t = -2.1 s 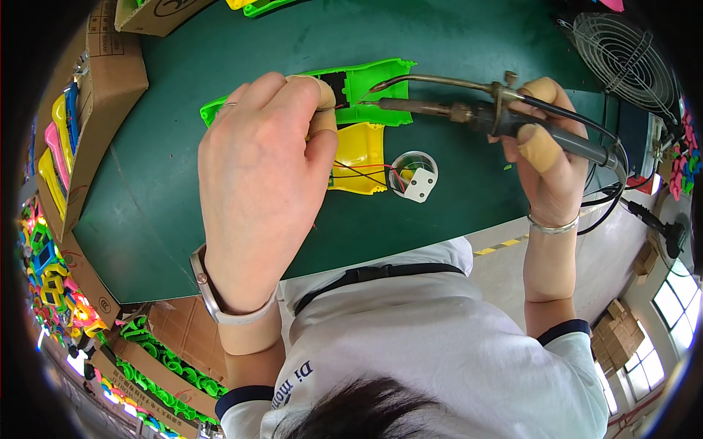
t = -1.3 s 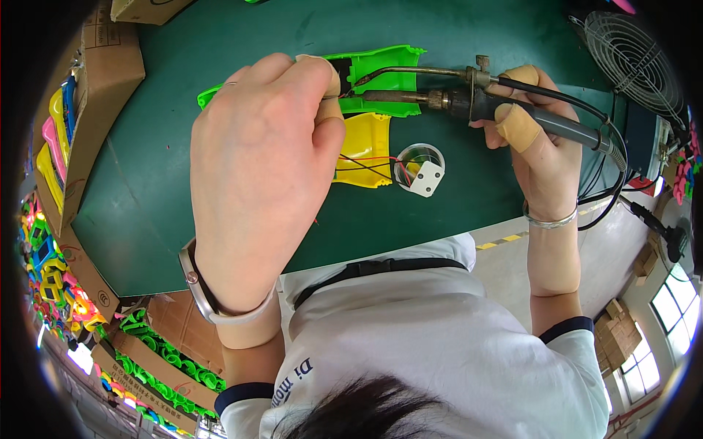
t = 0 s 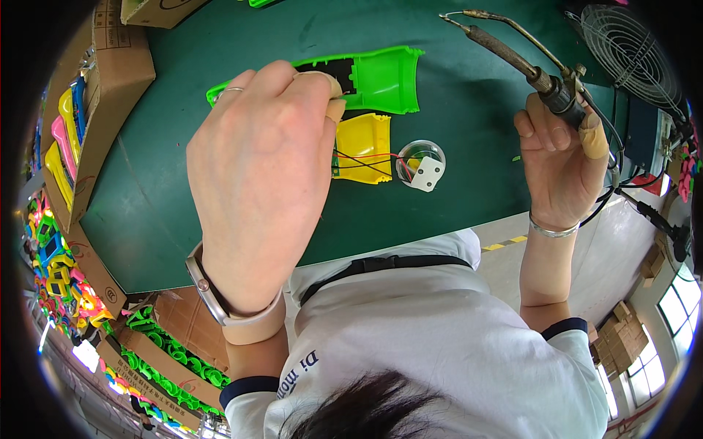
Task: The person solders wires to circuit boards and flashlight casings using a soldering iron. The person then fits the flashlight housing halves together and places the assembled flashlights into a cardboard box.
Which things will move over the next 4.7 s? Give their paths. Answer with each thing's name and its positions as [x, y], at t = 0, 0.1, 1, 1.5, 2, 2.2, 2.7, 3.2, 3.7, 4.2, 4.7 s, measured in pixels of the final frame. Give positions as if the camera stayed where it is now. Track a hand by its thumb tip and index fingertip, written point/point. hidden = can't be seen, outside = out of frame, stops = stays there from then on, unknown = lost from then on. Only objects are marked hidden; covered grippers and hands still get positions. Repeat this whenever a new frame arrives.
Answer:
soldering iron: [555, 92] [559, 92] [426, 73] [413, 94] [382, 104] [381, 101] [482, 72] [488, 80] [519, 111] [493, 181] [446, 189]
left hand: [317, 107]/[318, 94] [314, 115]/[314, 94] [241, 113]/[241, 96] [241, 102]/[250, 93] [249, 101]/[252, 94] [242, 101]/[242, 95] [243, 99]/[242, 96] [242, 101]/[243, 97] [252, 168]/[257, 143] [323, 173]/[314, 163] [297, 178]/[297, 164]
right hand: [600, 123]/[574, 90] [603, 126]/[578, 92] [474, 82]/[460, 55] [441, 102]/[438, 72] [405, 111]/[412, 83] [402, 115]/[404, 89] [527, 85]/[503, 57] [535, 96]/[513, 68] [558, 129]/[536, 101] [525, 202]/[518, 168] [468, 208]/[478, 179]

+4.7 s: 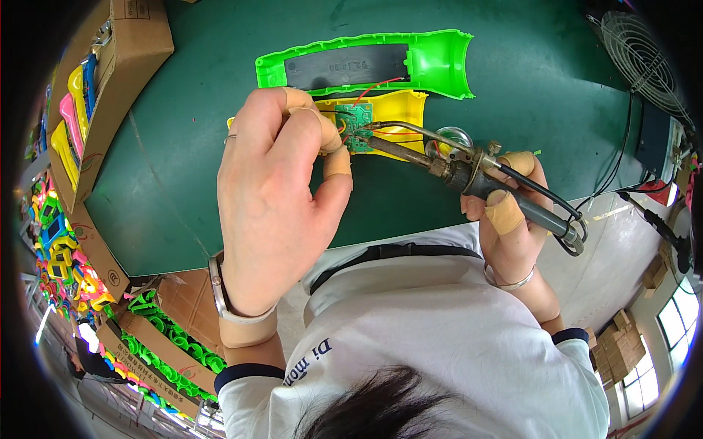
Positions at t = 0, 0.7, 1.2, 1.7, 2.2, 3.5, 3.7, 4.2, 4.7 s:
soldering iron: [467, 178] [476, 171] [525, 145] [528, 130] [498, 146] [504, 153] [561, 109] [591, 103] [583, 108]
green casing half with solar panel: [362, 66] [362, 66] [362, 66] [362, 66] [362, 66] [362, 66] [362, 66] [361, 65] [343, 128]
yellow casing half with battery and circuit board: [338, 124] [338, 124] [338, 124] [338, 124] [338, 124] [338, 124] [338, 124] [338, 124] [362, 158]
left hand: [317, 159]/[319, 144] [317, 160]/[318, 142] [317, 141]/[316, 129] [243, 209]/[260, 197] [312, 162]/[333, 142] [300, 157]/[329, 139] [306, 162]/[328, 139] [300, 60]/[320, 20] [321, 178]/[324, 105]
right hand: [488, 198]/[498, 170] [505, 183]/[505, 161] [562, 165]/[541, 140] [569, 155]/[546, 130] [542, 161]/[525, 131] [529, 155]/[515, 131] [599, 138]/[574, 107] [618, 142]/[596, 104] [606, 139]/[587, 104]

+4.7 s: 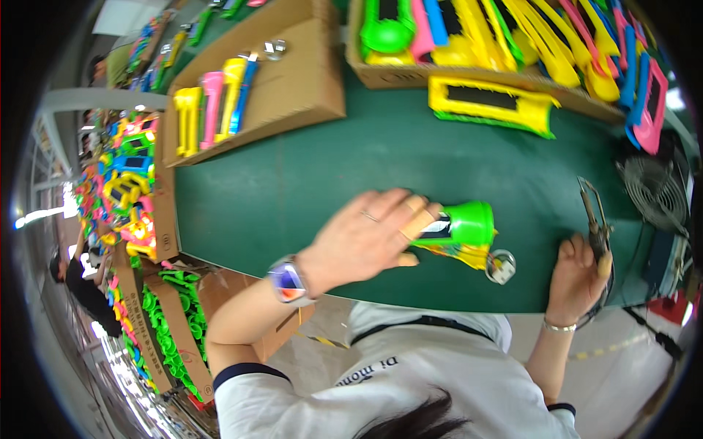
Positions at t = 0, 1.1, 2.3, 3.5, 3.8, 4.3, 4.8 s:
soldering iron: [599, 238] [595, 251] [600, 235] [566, 239] [527, 229] [505, 231] [499, 229]
green casing half with solar panel: [436, 225] [251, 79] stops
yellow casing half with battery and circuit board: [442, 250] [270, 78] stops
yellow casing half with solar panel: [491, 102] [491, 102] [491, 102] [491, 102] [470, 202] [479, 208] [479, 208]
left hand: [408, 254]/[433, 206] outside [428, 133]/[441, 106] [431, 200]/[439, 187] [413, 187]/[423, 180] stops
right hand: [612, 261]/[602, 235] [607, 264]/[598, 249] [612, 260]/[605, 242] [590, 259]/[583, 236] [547, 242]/[543, 224] [522, 240]/[520, 224] [511, 239]/[515, 224]

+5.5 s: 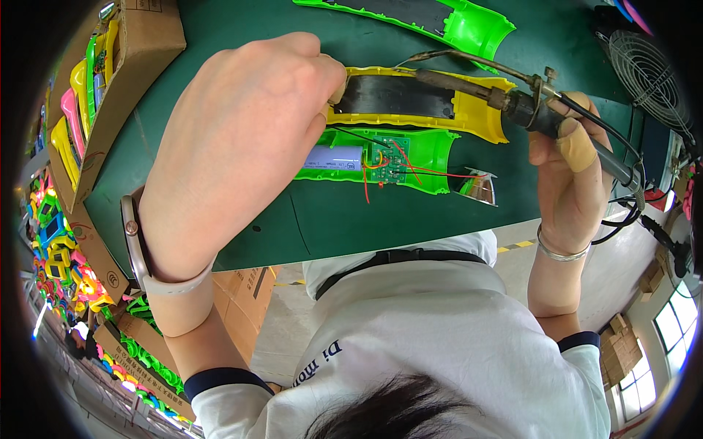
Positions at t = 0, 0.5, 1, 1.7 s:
soldering iron: [527, 111] [559, 107] [572, 101] [549, 76]
left hand: [299, 100]/[312, 88] [294, 98]/[304, 90] [377, 168]/[398, 156] [382, 139]/[393, 127]
right hand: [568, 126]/[543, 96] [602, 136]/[577, 104] [611, 136]/[586, 98] [592, 124]/[564, 93]

